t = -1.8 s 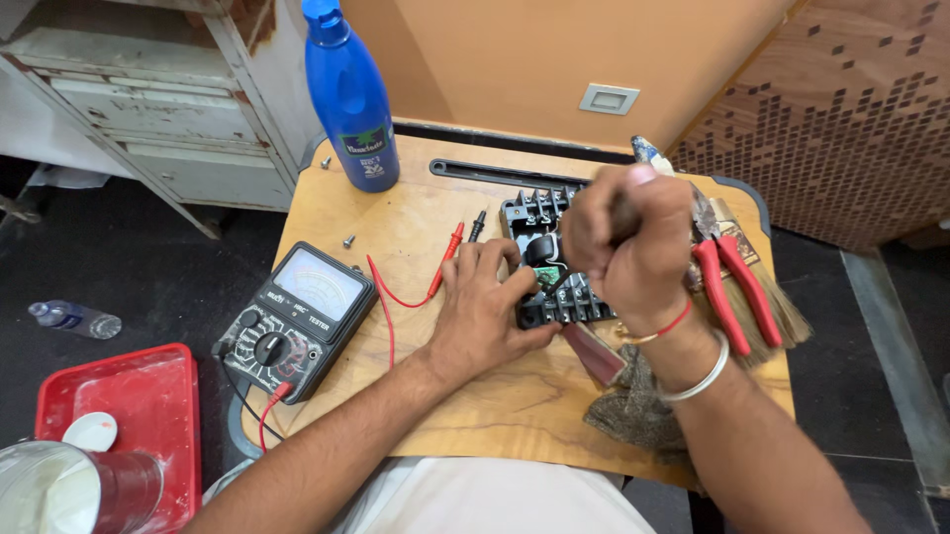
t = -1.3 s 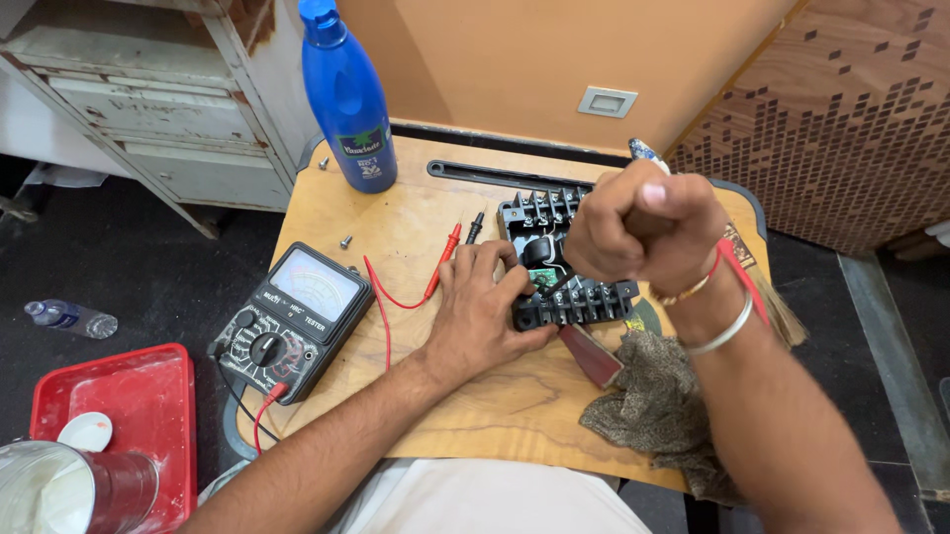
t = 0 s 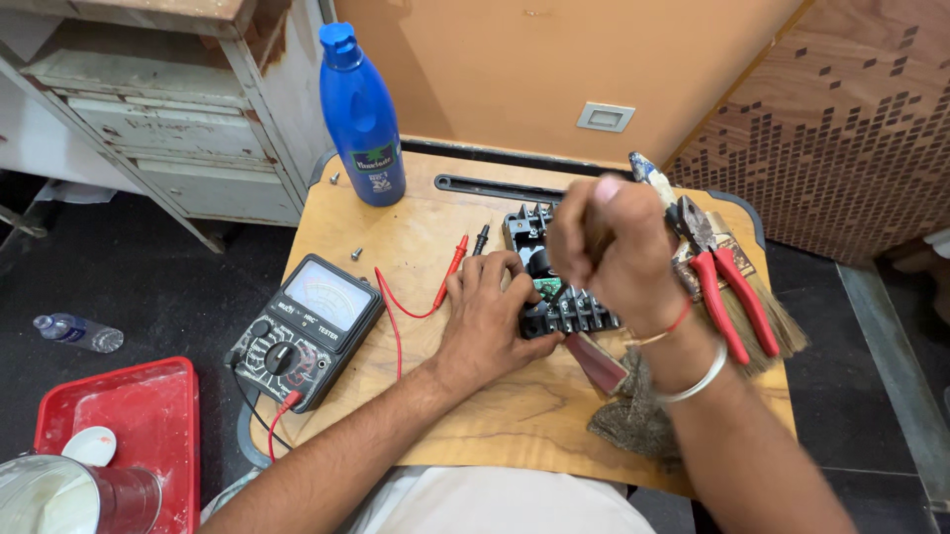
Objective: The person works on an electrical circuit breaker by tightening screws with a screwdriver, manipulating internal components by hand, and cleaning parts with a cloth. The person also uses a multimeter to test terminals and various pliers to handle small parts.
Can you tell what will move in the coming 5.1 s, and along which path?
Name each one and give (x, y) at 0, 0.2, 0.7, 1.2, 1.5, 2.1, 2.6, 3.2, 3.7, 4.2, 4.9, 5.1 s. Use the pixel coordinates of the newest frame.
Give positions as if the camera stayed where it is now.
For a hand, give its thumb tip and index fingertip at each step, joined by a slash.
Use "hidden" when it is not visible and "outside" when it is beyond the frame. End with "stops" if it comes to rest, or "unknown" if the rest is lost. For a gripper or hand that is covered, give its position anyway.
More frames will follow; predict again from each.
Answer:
amber-handled screwdriver: (591, 249) (593, 267) (623, 231) (647, 241) (630, 239) (635, 247) (635, 245) (615, 259) (615, 259) (606, 256) stops
black circuit breaker: (552, 270) (549, 271) (565, 267) (575, 263) (572, 264) stops
right hand: (610, 176)/(580, 248) (610, 233)/(626, 287) (653, 156)/(635, 227) (736, 140)/(685, 196) (694, 164)/(662, 165) (713, 187)/(673, 197) (700, 202)/(670, 203) (657, 202)/(666, 253) (683, 177)/(638, 238) (646, 178)/(653, 244) (629, 176)/(647, 231) (649, 163)/(654, 227)

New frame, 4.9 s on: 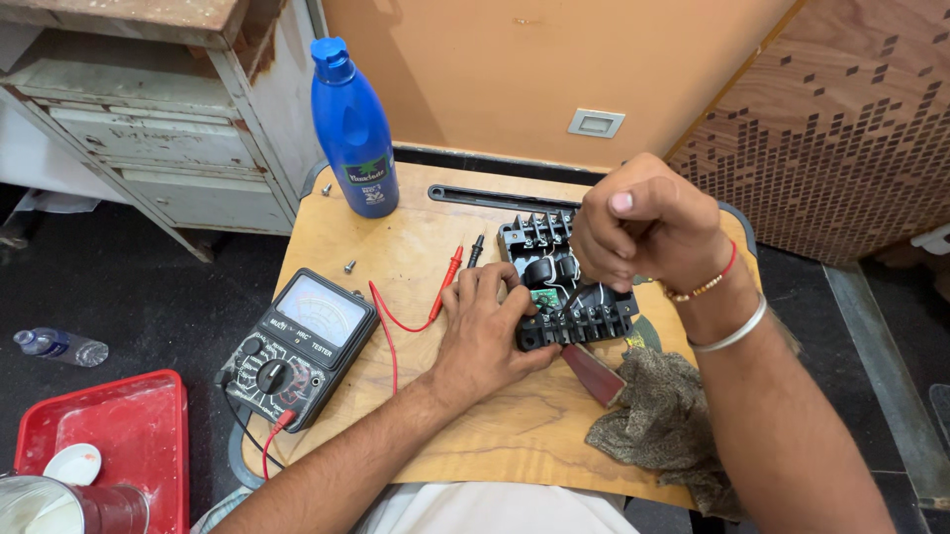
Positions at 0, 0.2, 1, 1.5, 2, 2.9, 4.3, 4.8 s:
amber-handled screwdriver: (606, 267) (605, 268) (600, 289) (617, 280) (738, 252) (646, 277) (639, 242) (639, 242)
grey-brown cleaning cloth: (658, 418) (658, 418) (658, 418) (658, 418) (658, 418) (658, 418) (710, 386) (575, 298)
black circuit breaker: (566, 279) (564, 280) (567, 278) (560, 276) (567, 276) (566, 277) (564, 276) (559, 259)
dark red sandpaper piece: (594, 375) (594, 375) (594, 375) (594, 375) (594, 375) (594, 375) (577, 386) (529, 377)
left hand: (553, 353)/(527, 314) (552, 353)/(526, 314) (553, 353)/(527, 312) (551, 352)/(525, 311) (552, 353)/(525, 311) (552, 352)/(533, 290) (552, 402)/(550, 375) (521, 342)/(513, 307)
right hand: (626, 194)/(644, 247) (645, 181)/(650, 243) (691, 190)/(691, 245) (736, 175)/(666, 254) (723, 189)/(744, 155) (622, 213)/(640, 194) (725, 345)/(711, 323) (556, 340)/(542, 306)

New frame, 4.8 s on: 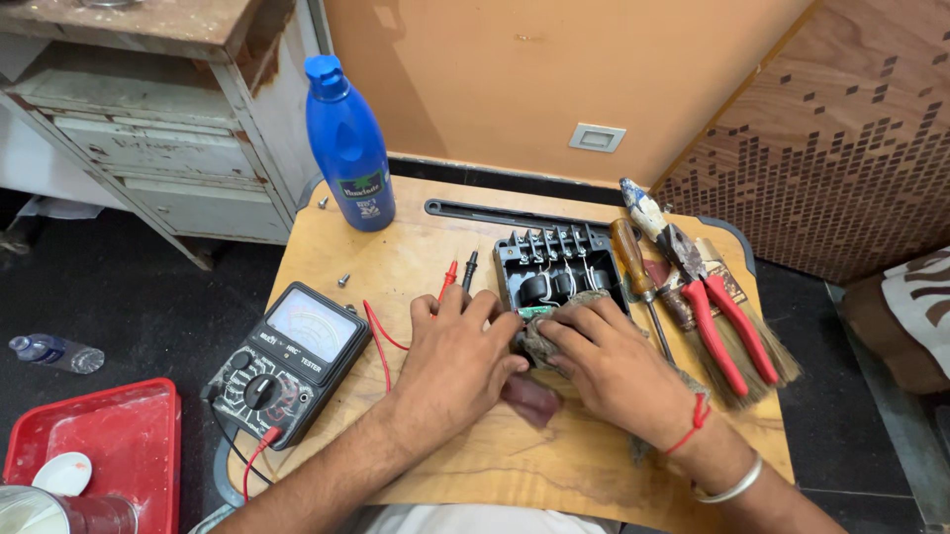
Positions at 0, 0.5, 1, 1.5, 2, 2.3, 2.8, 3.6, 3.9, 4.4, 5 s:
grey-brown cleaning cloth: (572, 334) (585, 362) (621, 373) (625, 317) (627, 291) (625, 295) (618, 295) (611, 287) (604, 288) (730, 321) (647, 375)
black circuit breaker: (560, 282) (560, 291) (556, 297) (567, 298) (572, 307) stops
left hand: (520, 365)/(512, 329) (511, 360)/(516, 335) (515, 355)/(517, 330) (574, 346)/(511, 237) (574, 352)/(517, 255) (575, 353)/(517, 255) (575, 357)/(518, 253) (577, 356)/(516, 252) (576, 357)/(516, 248) (535, 290)/(533, 247) (525, 275)/(520, 258)
right hand: (555, 364)/(542, 329) (560, 361)/(547, 341) (592, 328)/(584, 315) (534, 246)/(535, 235) (554, 245)/(550, 238) (553, 238)/(549, 233) (545, 213)/(549, 211) (541, 238)/(541, 231) (551, 201)/(549, 187) (714, 260)/(728, 245) (623, 375)/(651, 330)

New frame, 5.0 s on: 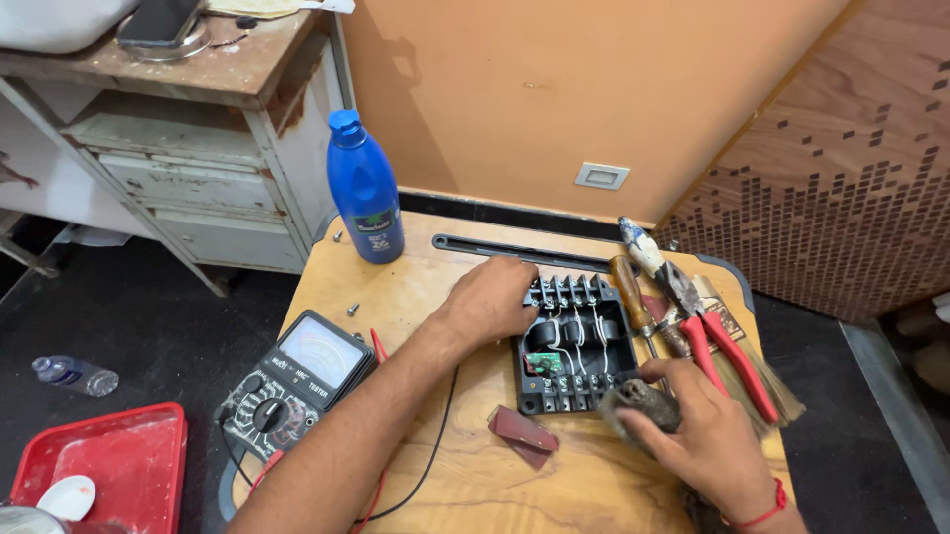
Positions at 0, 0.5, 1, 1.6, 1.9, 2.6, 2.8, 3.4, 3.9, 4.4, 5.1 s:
grey-brown cleaning cloth: (647, 412) (627, 402) (644, 409) (628, 446) (623, 459) stops
black circuit breaker: (573, 343) (572, 326) (566, 314) (577, 300) (577, 300) (577, 300) (577, 300) (577, 300) (577, 300) (577, 300) (573, 308)
red multimeter probe: (442, 340) (442, 340) (442, 340) (442, 340) (442, 340) (468, 316) (478, 345) stops
black multimeter probe: (479, 328) (479, 328) (479, 328) (479, 328) (479, 328) (485, 302) (494, 324) stops
small silver screw: (353, 309) (353, 309) (353, 309) (353, 309) (353, 309) (353, 309) hidden hidden hidden (411, 323) (645, 381)
small silver screw: hidden hidden hidden hidden hidden hidden (412, 282) (418, 305) stops
left hand: (525, 310)/(521, 293) (528, 288)/(526, 273) (529, 285)/(534, 237) (406, 352)/(397, 326) (341, 279)/(339, 271) (364, 300)/(369, 291) (391, 287)/(391, 275) (344, 252)/(337, 243) (348, 240)/(345, 202) (340, 247)/(334, 221) (561, 389)/(576, 334)
right hand: (621, 412)/(649, 367) (612, 405)/(631, 375) (640, 406)/(658, 368) (613, 429)/(619, 411) (496, 383)/(494, 371) (465, 381)/(447, 367) (432, 311)/(426, 289) (432, 319)/(422, 310) (387, 337)/(367, 325) (431, 346)/(419, 328) (645, 397)/(649, 377)

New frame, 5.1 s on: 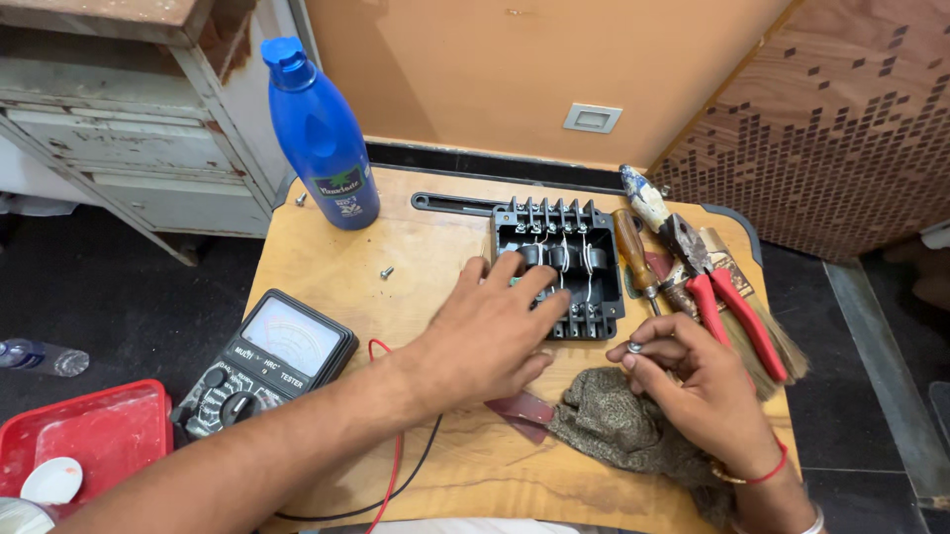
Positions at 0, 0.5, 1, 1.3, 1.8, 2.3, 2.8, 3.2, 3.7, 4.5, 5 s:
small silver screw: (634, 347) (611, 352) (610, 337) (615, 336) (599, 328) (595, 328) stops
left hand: (544, 362)/(560, 301) (569, 349)/(561, 311) (590, 347)/(580, 296) (586, 344)/(569, 304) (575, 342)/(573, 309) (569, 334)/(576, 305) (579, 346)/(581, 301) (578, 346)/(584, 302) (584, 348)/(584, 301) (586, 348)/(577, 309) (587, 345)/(590, 296)
right hand: (633, 362)/(637, 340) (609, 361)/(625, 349) (607, 354)/(622, 340) (613, 351)/(629, 338) (600, 341)/(612, 334) (605, 353)/(602, 336) (594, 351)/(600, 339) (592, 352)/(599, 343) (603, 352)/(599, 327) (603, 342)/(605, 330) (607, 331)/(611, 312)

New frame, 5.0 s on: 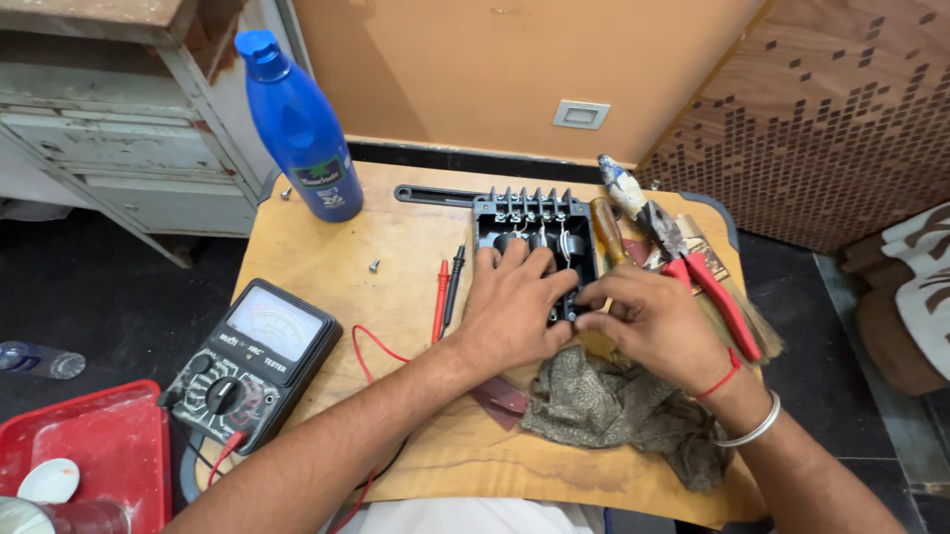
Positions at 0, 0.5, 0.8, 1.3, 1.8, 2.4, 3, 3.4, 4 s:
amber-handled screwdriver: (612, 242) (618, 254) (683, 210) (683, 231) (683, 255) (676, 253) (659, 223) (650, 207) (649, 205)
left hand: (568, 330)/(570, 283) (566, 333)/(570, 284) (567, 333)/(570, 282) (570, 331)/(568, 282) (569, 332)/(566, 281) (569, 332)/(576, 306) stops
right hand: (586, 316)/(589, 298) (612, 272)/(626, 248) (681, 227)/(726, 124) (646, 247)/(709, 177) (652, 273)/(700, 214) (647, 276)/(693, 208) (639, 244)/(673, 182) (635, 228)/(650, 170) (636, 228)/(658, 169)

